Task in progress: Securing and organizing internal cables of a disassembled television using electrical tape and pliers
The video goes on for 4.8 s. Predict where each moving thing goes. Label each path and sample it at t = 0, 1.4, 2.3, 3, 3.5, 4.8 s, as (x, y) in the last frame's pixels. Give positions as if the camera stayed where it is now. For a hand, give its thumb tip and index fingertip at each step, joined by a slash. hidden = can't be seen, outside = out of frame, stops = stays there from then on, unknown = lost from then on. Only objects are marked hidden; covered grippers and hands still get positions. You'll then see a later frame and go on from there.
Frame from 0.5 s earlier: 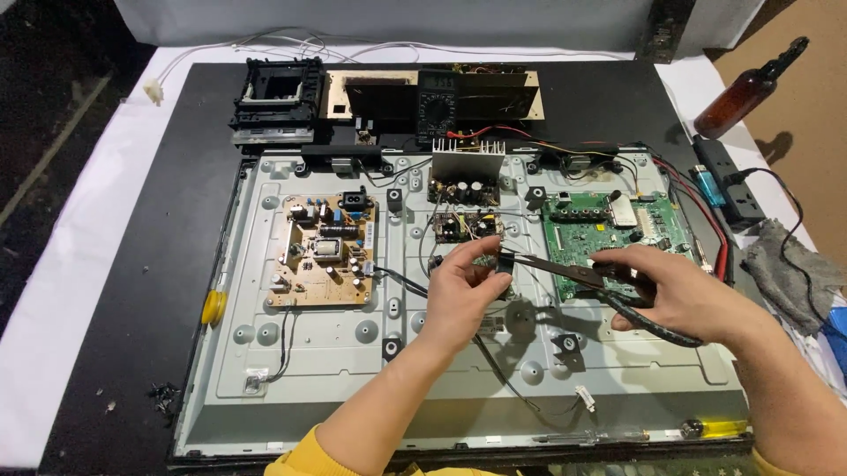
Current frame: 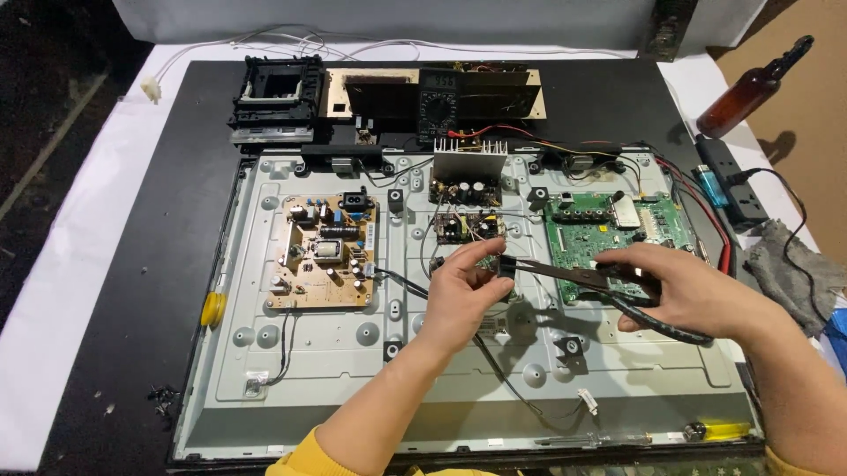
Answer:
black-handled scissors: (613, 288) (609, 291) (608, 289) (622, 292) (612, 290) (736, 363)
roll of black electrical tape: (506, 267) (515, 279) (516, 282) stops
thin wire with taped splice: (510, 257) hidden hidden hidden hidden (532, 258)
left hand: (506, 286)/(504, 245) (519, 301)/(517, 258) (520, 307)/(519, 256) (519, 305)/(519, 254) (522, 310)/(524, 255) (516, 307)/(508, 236)
right hand: (618, 332)/(599, 260) (610, 341)/(590, 269) (600, 342)/(589, 262) (613, 350)/(600, 265) (593, 348)/(583, 261) (729, 410)/(731, 333)

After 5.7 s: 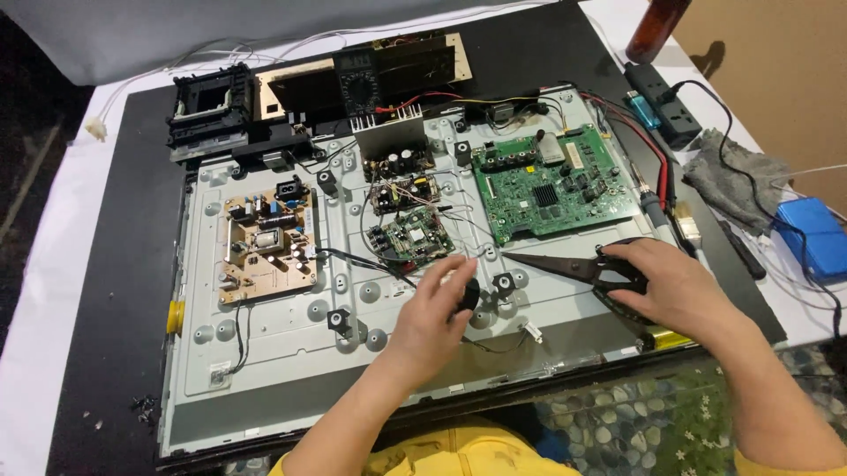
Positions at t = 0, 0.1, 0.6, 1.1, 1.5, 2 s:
black-handled scissors: (600, 274) (599, 273) (561, 277) stops
left hand: (464, 317)/(473, 265) (464, 317)/(480, 271) (429, 221)/(441, 184) (412, 189)/(407, 189) (418, 187)/(413, 185) (414, 196)/(415, 180)
right hand: (617, 296)/(608, 250) (616, 295)/(607, 253) (477, 217)/(480, 199) (453, 206)/(450, 200) (447, 200)/(445, 198) (441, 196)/(443, 194)

